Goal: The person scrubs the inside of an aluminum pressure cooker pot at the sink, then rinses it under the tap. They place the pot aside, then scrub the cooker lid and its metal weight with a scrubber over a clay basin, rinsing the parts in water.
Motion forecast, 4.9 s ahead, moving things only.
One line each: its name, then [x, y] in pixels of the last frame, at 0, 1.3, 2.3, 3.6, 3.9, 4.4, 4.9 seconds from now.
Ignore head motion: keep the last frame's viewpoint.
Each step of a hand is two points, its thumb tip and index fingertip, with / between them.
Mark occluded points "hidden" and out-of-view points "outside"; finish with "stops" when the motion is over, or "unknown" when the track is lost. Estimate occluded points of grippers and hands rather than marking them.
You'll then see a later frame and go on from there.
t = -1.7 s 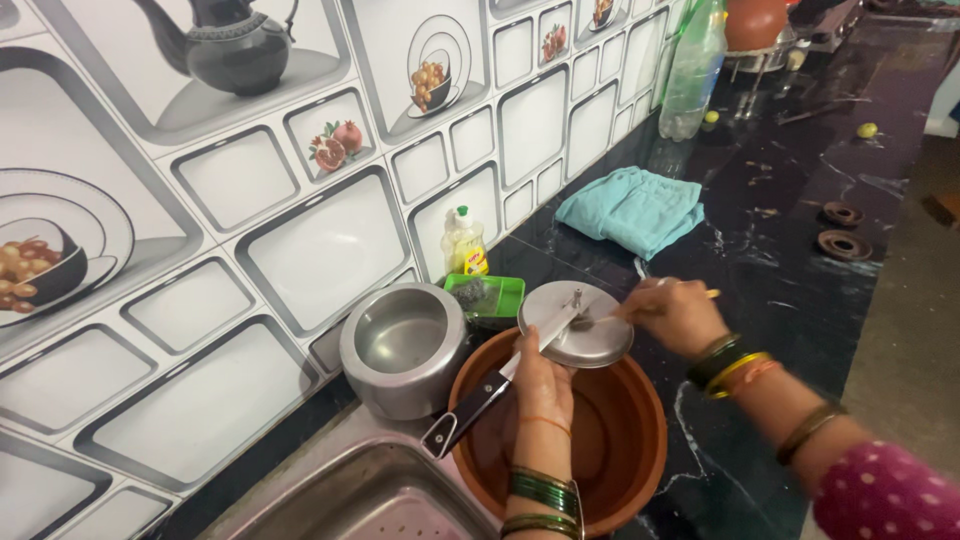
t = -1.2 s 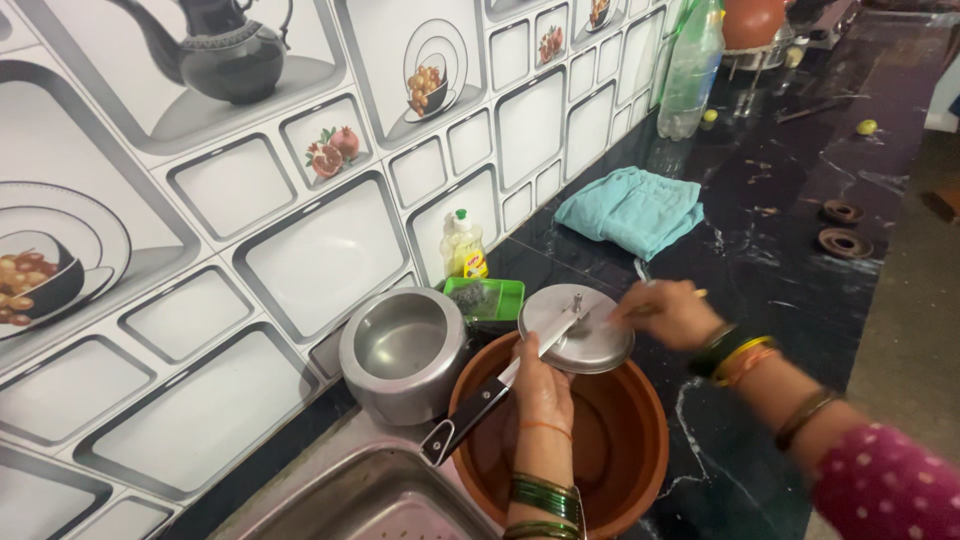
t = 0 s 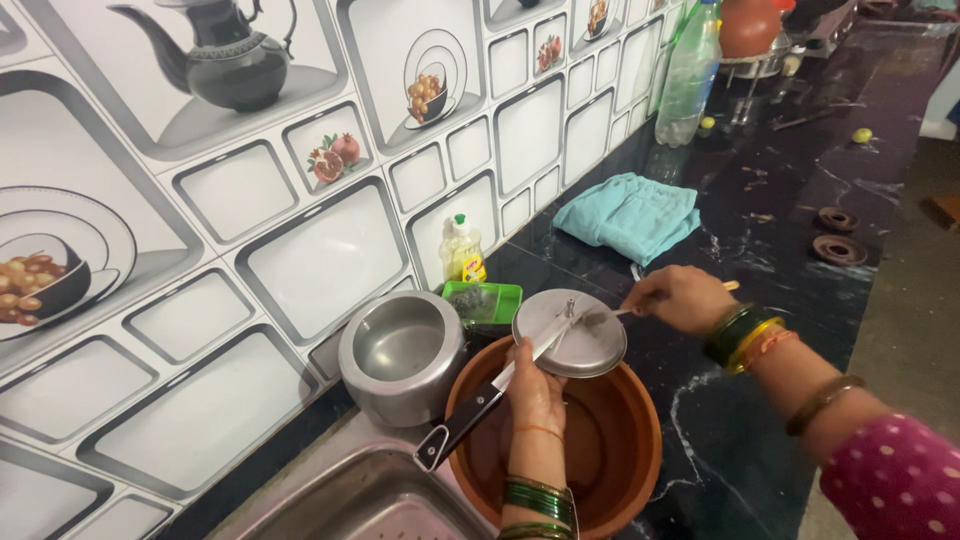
aluminum pressure cooker lid with black handle: [566, 333] [565, 333] [564, 328] [578, 318] [571, 299] [588, 315] [598, 311]
toothbrush with orange handle: [657, 301] [642, 315] [622, 328] [632, 329] [638, 329] [636, 318] [663, 326]
left hand: [523, 340]/[528, 328] [521, 342]/[527, 331] [528, 340]/[531, 328] [536, 289]/[541, 289] [523, 275]/[528, 274] [567, 245]/[553, 263] [593, 217]/[569, 264]
right hand: [640, 310]/[618, 311] [615, 324]/[601, 317] [615, 331]/[596, 310] [624, 327]/[617, 304] [629, 330]/[621, 299] [635, 332]/[618, 300] [645, 327]/[630, 302]

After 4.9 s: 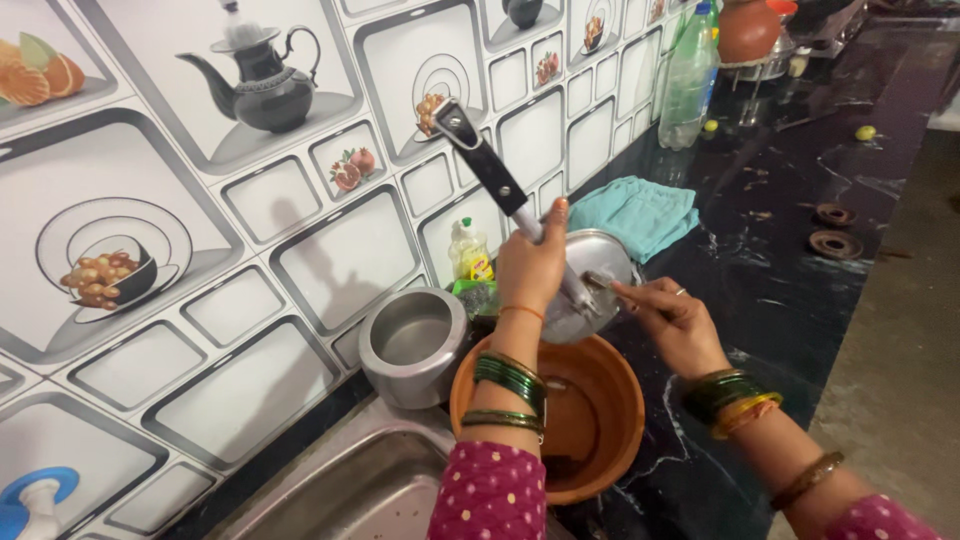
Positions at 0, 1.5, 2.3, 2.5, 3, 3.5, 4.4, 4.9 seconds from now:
aluminum pressure cooker lid with black handle: [579, 288] [541, 339] [526, 326] [532, 323] [524, 319] [523, 318] [520, 303] [490, 324]
toothbrush with orange handle: [638, 300] [600, 313] [614, 295] [610, 289] [619, 298] [613, 298] [578, 323] [553, 309]
left hand: [568, 204]/[554, 248] [499, 271]/[508, 295] [459, 269]/[486, 288] [466, 263]/[489, 281] [436, 268]/[469, 281] [415, 285]/[459, 292] [434, 328]/[470, 313] [428, 342]/[457, 322]
right hand: [622, 302]/[608, 280] [601, 309]/[569, 291] [606, 300]/[585, 282] [602, 295]/[585, 278] [601, 296]/[581, 275] [596, 296]/[583, 273] [577, 324]/[559, 292] [550, 320]/[528, 293]

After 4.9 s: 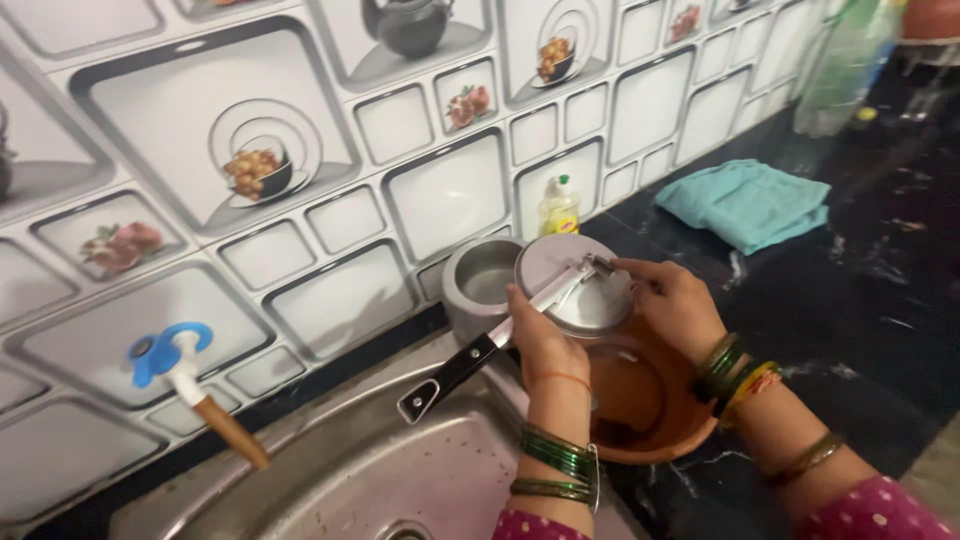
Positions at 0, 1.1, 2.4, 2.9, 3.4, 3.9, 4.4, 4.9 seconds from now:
aluminum pressure cooker lid with black handle: [571, 283] [539, 284] [528, 277] [533, 286] [537, 284] [545, 297] [551, 298] [581, 283]
toothbrush with orange handle: [642, 279] [619, 274] [600, 265] [608, 276] [599, 277] [623, 292] [623, 275] [646, 245]
left hand: [509, 289]/[537, 276] [473, 260]/[499, 258] [472, 249]/[486, 262] [471, 250]/[488, 268] [488, 245]/[501, 263] [485, 262]/[498, 280] [481, 268]/[482, 275] [555, 279]/[532, 271]
right hand: [636, 290]/[618, 259] [583, 281]/[567, 271] [560, 279]/[552, 274] [566, 280]/[558, 272] [568, 285]/[556, 278] [578, 290]/[569, 281] [599, 281]/[583, 272] [603, 250]/[578, 232]

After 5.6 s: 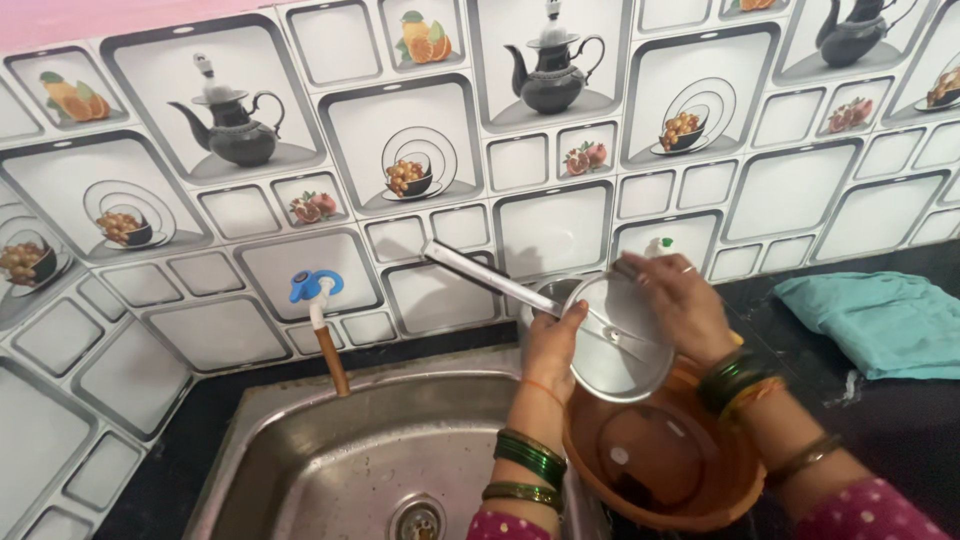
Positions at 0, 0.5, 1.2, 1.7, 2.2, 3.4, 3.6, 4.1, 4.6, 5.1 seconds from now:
aluminum pressure cooker lid with black handle: [615, 336] [601, 329] [571, 329] [568, 358] [610, 380] [621, 379] [625, 369] [606, 314] [585, 309] [582, 321]
toothbrush with orange handle: [678, 303] [602, 278] [596, 372] [605, 397] [615, 423] [615, 423] [615, 423] [615, 423] [615, 423] [637, 397]
left hand: [583, 305]/[577, 303] [551, 276]/[562, 291] [541, 277]/[540, 291] [547, 297]/[535, 312] [575, 321]/[582, 332] [577, 330]/[587, 326] [585, 320]/[591, 318] [587, 272]/[583, 302] [558, 281]/[553, 274] [559, 290]/[557, 281]
right hand: [643, 284]/[619, 256] [608, 300]/[596, 281] [625, 408]/[607, 403] [656, 388]/[650, 387] [598, 294]/[589, 305] [602, 328]/[594, 302] [626, 342]/[609, 319] [617, 324]/[601, 302] [634, 376]/[639, 339] [645, 420]/[626, 401]

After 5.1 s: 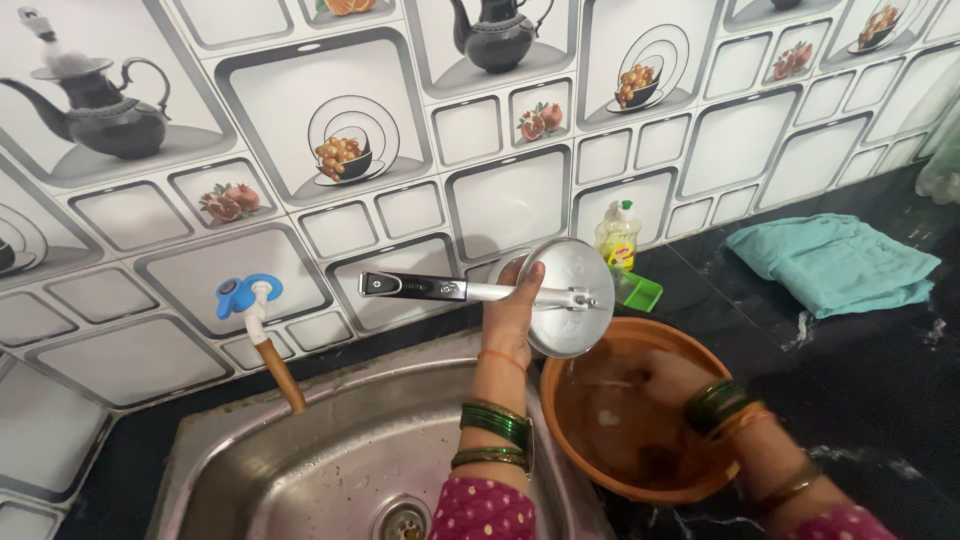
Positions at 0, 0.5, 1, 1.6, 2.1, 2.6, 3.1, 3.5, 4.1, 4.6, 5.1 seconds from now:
aluminum pressure cooker lid with black handle: [567, 297] [580, 308] [583, 306] [601, 312] [608, 322] [603, 320] [617, 345] [618, 355] [596, 368] [627, 379] [656, 346]
toothbrush with orange handle: [670, 390] [621, 303] [628, 312] [623, 308] [652, 328] [715, 416] [636, 338] [687, 353] [648, 425] [622, 327] [696, 345]
left hand: [541, 267]/[534, 256] [557, 272]/[557, 266] [559, 274]/[559, 268] [590, 295]/[585, 274] [599, 309]/[594, 284] [599, 310]/[587, 275] [620, 330]/[598, 273] [622, 342]/[601, 294] [610, 349]/[596, 325] [637, 364]/[638, 330] [634, 283]/[617, 274]
right hand: [636, 389]/[613, 372] [635, 314]/[622, 296] [646, 315]/[635, 294] [654, 307]/[644, 284] [672, 314]/[653, 290] [686, 402]/[672, 394] [644, 320]/[632, 307] [674, 327]/[676, 322] [672, 384]/[657, 377] [622, 322]/[619, 320] [679, 320]/[672, 328]

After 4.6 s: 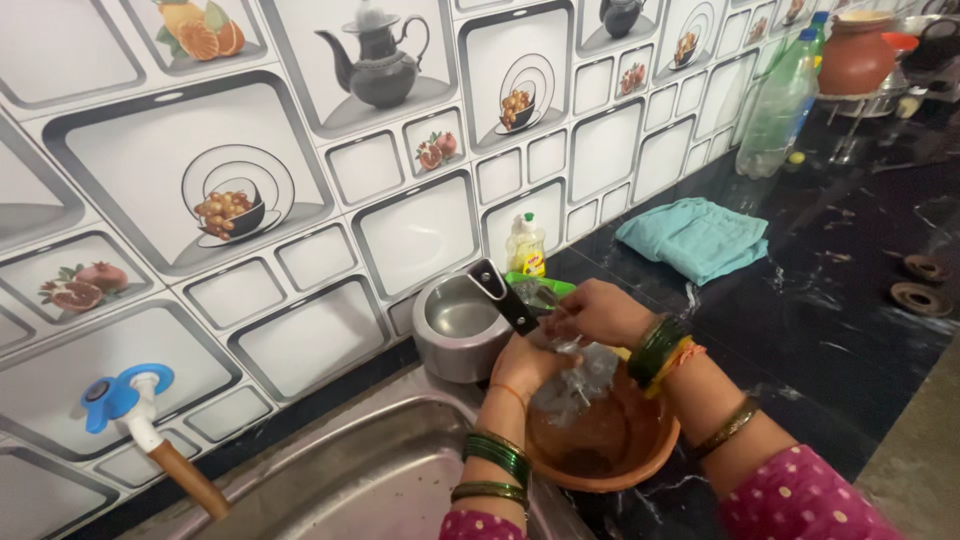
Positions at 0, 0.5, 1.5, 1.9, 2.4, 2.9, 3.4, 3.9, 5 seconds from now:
aluminum pressure cooker lid with black handle: [573, 381] [592, 343] [534, 376] [549, 360] [546, 346] [554, 359] [552, 357] [553, 364] [558, 356]
toothbrush with orange handle: [593, 322] [649, 326] [604, 402] [601, 332] [601, 353] [585, 359] [584, 354] [588, 347] [594, 367]
left hand: [578, 364]/[571, 332] [559, 290]/[541, 285] [522, 348]/[495, 315] [524, 335]/[501, 307] [507, 328]/[483, 322] [507, 325]/[504, 316] [507, 324]/[510, 314] stops
right hand: [558, 328]/[555, 327] [606, 313]/[602, 323] [595, 351]/[582, 356] [570, 310]/[578, 298] [575, 335]/[573, 319] [560, 342]/[557, 329] [556, 331]/[554, 318] [563, 329]/[563, 322] [551, 343]/[547, 332]

